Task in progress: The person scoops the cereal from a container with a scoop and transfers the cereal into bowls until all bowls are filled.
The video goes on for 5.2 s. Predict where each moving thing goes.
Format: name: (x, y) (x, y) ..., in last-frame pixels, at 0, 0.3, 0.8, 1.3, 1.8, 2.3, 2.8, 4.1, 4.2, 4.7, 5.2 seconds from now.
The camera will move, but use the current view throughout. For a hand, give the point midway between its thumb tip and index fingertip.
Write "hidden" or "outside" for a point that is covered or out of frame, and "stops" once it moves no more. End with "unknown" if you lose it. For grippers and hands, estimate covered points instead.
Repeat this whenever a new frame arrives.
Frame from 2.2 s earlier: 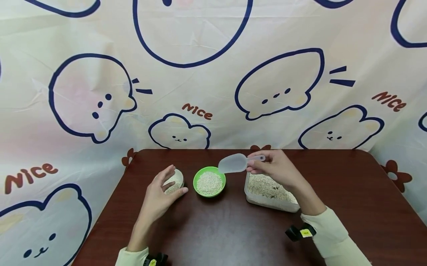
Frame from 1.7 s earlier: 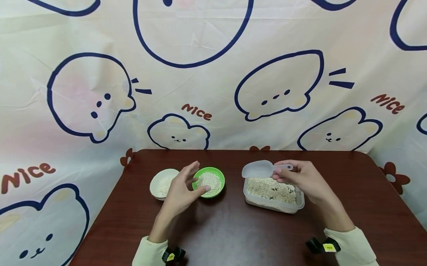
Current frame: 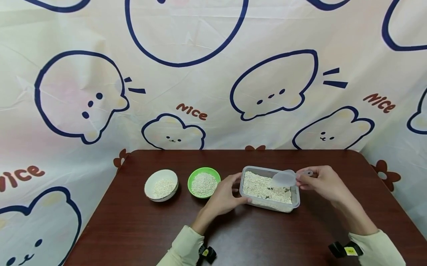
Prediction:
translucent plastic scoop: (288, 177) (284, 179) (271, 177) (264, 177) (265, 178) (274, 177) (275, 174) (225, 167) (220, 166) (195, 171) (176, 174)
left hand: (243, 185) (245, 185) (245, 185) (246, 184) (245, 184) (246, 185) (236, 183) (170, 178) (165, 178) (145, 182) (144, 186)
right hand: (292, 177) (287, 178) (274, 176) (266, 176) (270, 176) (279, 177) (280, 174) (231, 165) (226, 165) (201, 168) (179, 172)

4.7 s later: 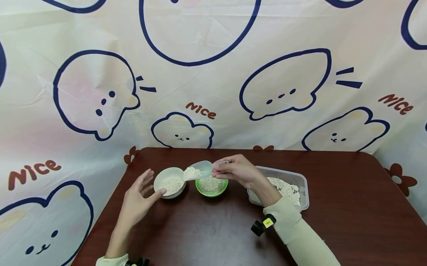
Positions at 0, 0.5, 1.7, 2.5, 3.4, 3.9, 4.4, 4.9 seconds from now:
translucent plastic scoop: (204, 169) (184, 173) (196, 159) (274, 166) (303, 185) (299, 191) (292, 193) (291, 192)
left hand: (154, 179) (153, 183) (147, 179) (208, 183) (249, 187) stops
right hand: (209, 167) (187, 170) (198, 157) (281, 164) (309, 181) (302, 187) (295, 190) (295, 190)

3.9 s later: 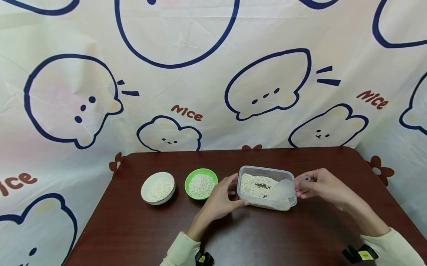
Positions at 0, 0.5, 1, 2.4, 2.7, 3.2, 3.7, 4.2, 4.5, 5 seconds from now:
translucent plastic scoop: (286, 188) (280, 191) (279, 190) (259, 186) (259, 186) (269, 183) (275, 179) (258, 174) (236, 172) (203, 171)
left hand: (240, 187) (240, 188) (241, 189) (241, 189) (242, 189) (241, 189) (239, 188) (217, 183) (191, 182) (162, 185)
right hand: (289, 185) (283, 188) (282, 188) (261, 185) (262, 185) (272, 182) (280, 179) (263, 173) (242, 171) (209, 169)

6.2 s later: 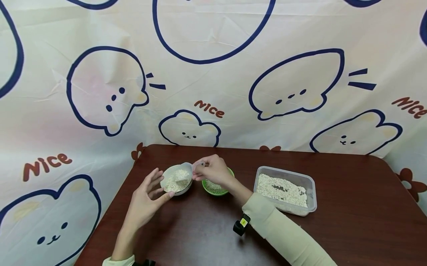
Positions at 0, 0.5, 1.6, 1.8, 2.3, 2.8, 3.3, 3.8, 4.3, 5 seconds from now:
translucent plastic scoop: (186, 171) (188, 167) (251, 161) (271, 168) (288, 181) (282, 183) (283, 182) (283, 186) (293, 181) (306, 187)
left hand: (162, 179) (163, 179) (194, 176) (200, 177) (210, 180) (210, 181) (210, 181) (210, 182) (215, 183) (249, 192)
right hand: (188, 168) (189, 165) (256, 160) (275, 166) (292, 180) (282, 181) (282, 180) (283, 183) (294, 180) (308, 184)

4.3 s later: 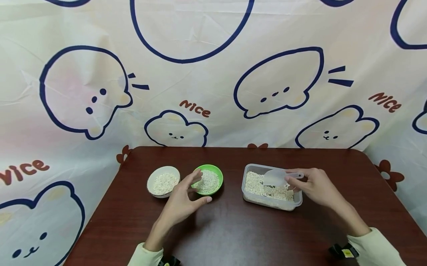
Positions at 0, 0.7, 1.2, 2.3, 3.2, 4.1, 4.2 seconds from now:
translucent plastic scoop: (279, 177) (292, 182) (284, 184) (274, 181) (265, 181) (281, 180) (282, 178)
left hand: (202, 183) (237, 190) (245, 190) (243, 191) (244, 186) (241, 183) (238, 182)
right hand: (280, 176) (293, 179) (285, 181) (277, 180) (268, 179) (287, 178) (289, 178)

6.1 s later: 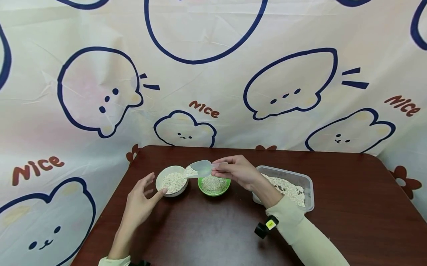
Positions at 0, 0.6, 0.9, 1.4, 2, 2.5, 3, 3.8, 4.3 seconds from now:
translucent plastic scoop: (204, 168) (187, 170) (186, 167) (192, 162) (248, 158) (294, 174) (308, 182) (297, 194) (286, 193)
left hand: (155, 181) (156, 185) (156, 185) (154, 184) (176, 177) (220, 184) (244, 190) (248, 190) (253, 189)
right hand: (209, 166) (189, 167) (187, 166) (193, 161) (256, 155) (304, 170) (319, 179) (303, 191) (291, 191)

